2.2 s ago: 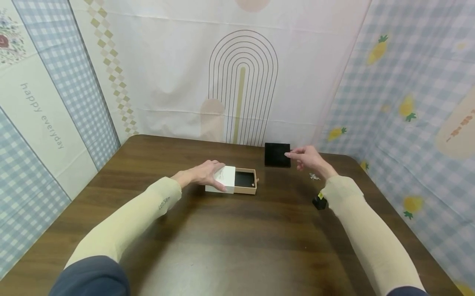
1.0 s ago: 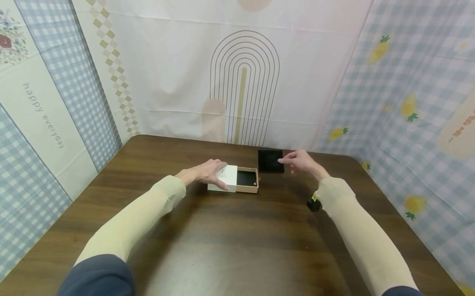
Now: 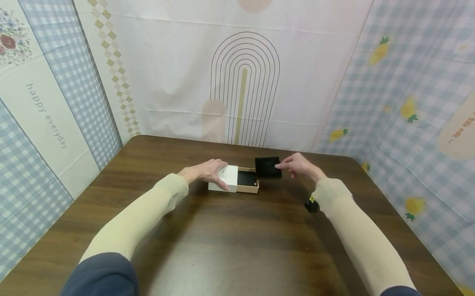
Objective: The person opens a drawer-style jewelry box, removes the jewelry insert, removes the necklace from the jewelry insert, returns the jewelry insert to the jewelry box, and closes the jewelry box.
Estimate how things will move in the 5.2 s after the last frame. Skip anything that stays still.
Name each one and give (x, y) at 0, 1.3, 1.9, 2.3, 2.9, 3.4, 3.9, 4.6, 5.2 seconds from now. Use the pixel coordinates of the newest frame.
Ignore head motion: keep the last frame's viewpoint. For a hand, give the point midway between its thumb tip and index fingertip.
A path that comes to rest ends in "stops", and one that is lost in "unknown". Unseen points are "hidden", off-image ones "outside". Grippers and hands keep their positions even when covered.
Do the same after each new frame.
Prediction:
black square jewelry insert: (268, 168) (264, 170) (262, 172) (260, 172) (258, 174) (257, 174) (255, 174) (251, 176) (251, 176)
right hand: (279, 168) (274, 169) (273, 170) (271, 171) (269, 172) (267, 172) (266, 173) (263, 176) (262, 167)

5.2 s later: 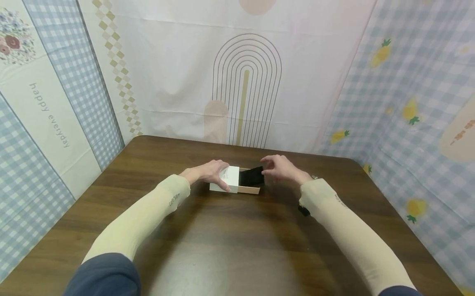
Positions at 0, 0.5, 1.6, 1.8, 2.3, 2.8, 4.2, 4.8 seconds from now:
right hand: (263, 168) (259, 180) (256, 181) (256, 181) (256, 181) (260, 182) stops

